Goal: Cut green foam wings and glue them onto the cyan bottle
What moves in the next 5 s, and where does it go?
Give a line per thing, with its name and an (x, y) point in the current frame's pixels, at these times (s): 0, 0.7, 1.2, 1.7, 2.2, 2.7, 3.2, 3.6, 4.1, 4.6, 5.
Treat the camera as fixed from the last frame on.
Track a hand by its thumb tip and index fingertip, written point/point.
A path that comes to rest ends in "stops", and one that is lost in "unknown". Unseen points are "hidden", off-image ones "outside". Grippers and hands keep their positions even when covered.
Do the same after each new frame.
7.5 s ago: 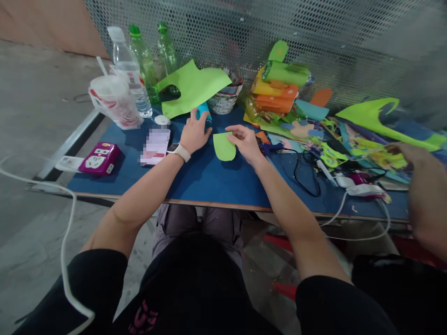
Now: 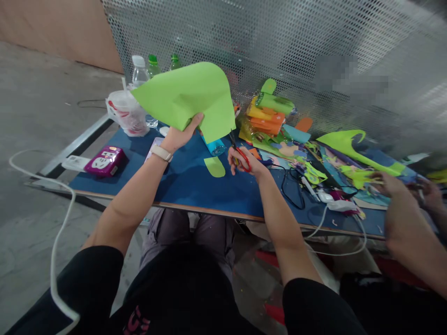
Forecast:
large green foam sheet: (190, 98) (191, 104) (192, 104) (192, 101) (192, 107) (192, 107) (194, 109) (196, 110) (198, 112) stops
left hand: (203, 113)/(198, 130) (204, 115)/(196, 132) (204, 117)/(200, 133) (204, 117)/(200, 133) (205, 116)/(201, 132) (204, 115)/(201, 130) (206, 116)/(203, 132) (209, 119)/(203, 134) (210, 121)/(203, 134) stops
right hand: (226, 147)/(231, 164) (226, 146)/(231, 165) (227, 145)/(231, 164) (223, 146)/(230, 165) (225, 143)/(230, 165) (225, 141)/(231, 164) (227, 139)/(231, 164) stops

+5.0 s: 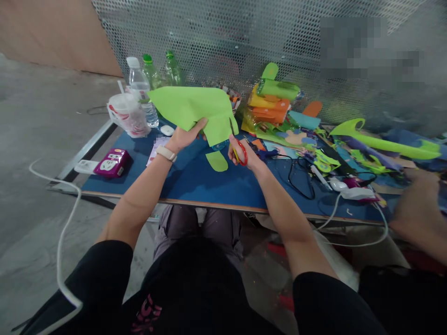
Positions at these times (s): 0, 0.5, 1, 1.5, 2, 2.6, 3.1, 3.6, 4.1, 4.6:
large green foam sheet: (196, 109) (197, 109) (199, 111) (200, 112) (199, 110) (201, 115) (206, 121) (206, 124) (206, 124) (239, 118)
left hand: (207, 119)/(205, 131) (209, 120)/(208, 131) (212, 121)/(209, 132) (211, 122)/(207, 130) (208, 120)/(205, 125) (206, 115)/(202, 111) (205, 113)/(200, 109) (207, 121)/(206, 112) (209, 122)/(206, 117) (214, 136)/(211, 140)
right hand: (228, 131)/(230, 159) (229, 130)/(230, 159) (229, 129)/(230, 159) (229, 130)/(232, 160) (227, 132)/(232, 159) (225, 138)/(233, 165) (222, 141)/(232, 166) (223, 144)/(234, 169) (222, 146)/(234, 169) unknown

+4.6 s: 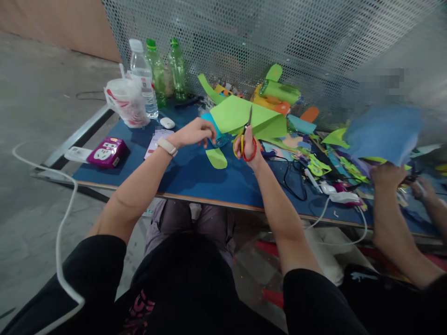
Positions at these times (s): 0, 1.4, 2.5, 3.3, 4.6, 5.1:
large green foam sheet: (243, 115) (214, 121) (216, 123) (218, 124) (215, 122) (212, 119)
left hand: (216, 132)/(213, 136) (220, 118)/(217, 140) (188, 139)/(183, 124) (213, 144)/(210, 136) (220, 120)/(217, 125) (220, 120)/(214, 127)

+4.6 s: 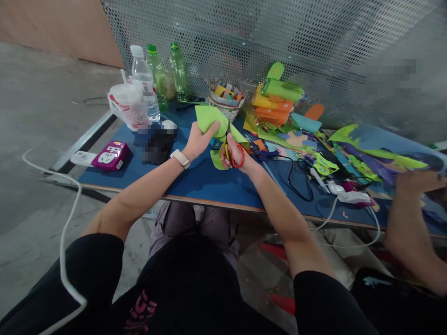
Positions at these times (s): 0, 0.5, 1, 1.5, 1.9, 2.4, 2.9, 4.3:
red and yellow scissors: (231, 149) (232, 148) (231, 147) (231, 147) (233, 147) (233, 151) (243, 148) (233, 149)
right hand: (227, 130)/(221, 157) (230, 129)/(225, 160) (232, 126)/(224, 160) (229, 128)/(223, 159) (230, 124)/(223, 158) (228, 130)/(222, 165) (238, 130)/(231, 166) (231, 132)/(220, 160)

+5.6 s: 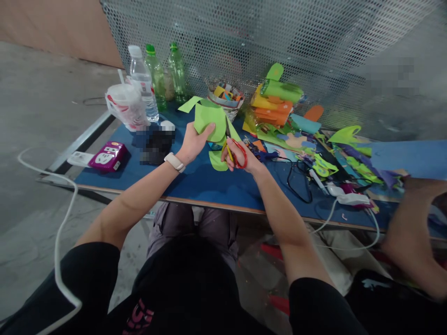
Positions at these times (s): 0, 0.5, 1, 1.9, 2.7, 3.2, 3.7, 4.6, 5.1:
large green foam sheet: (211, 121) (211, 121) (213, 123) hidden (215, 115) (220, 122) (217, 128) (242, 122) (241, 122)
left hand: (216, 122)/(214, 125) (209, 115)/(207, 123) (212, 117)/(207, 129) unknown
right hand: (225, 135)/(224, 162) (226, 136)/(227, 161) (227, 135)/(226, 161) (237, 131)/(230, 164) (225, 136)/(218, 157) (221, 137)/(215, 158) (223, 136)/(216, 163) (230, 143)/(227, 165) (225, 147)/(228, 165)

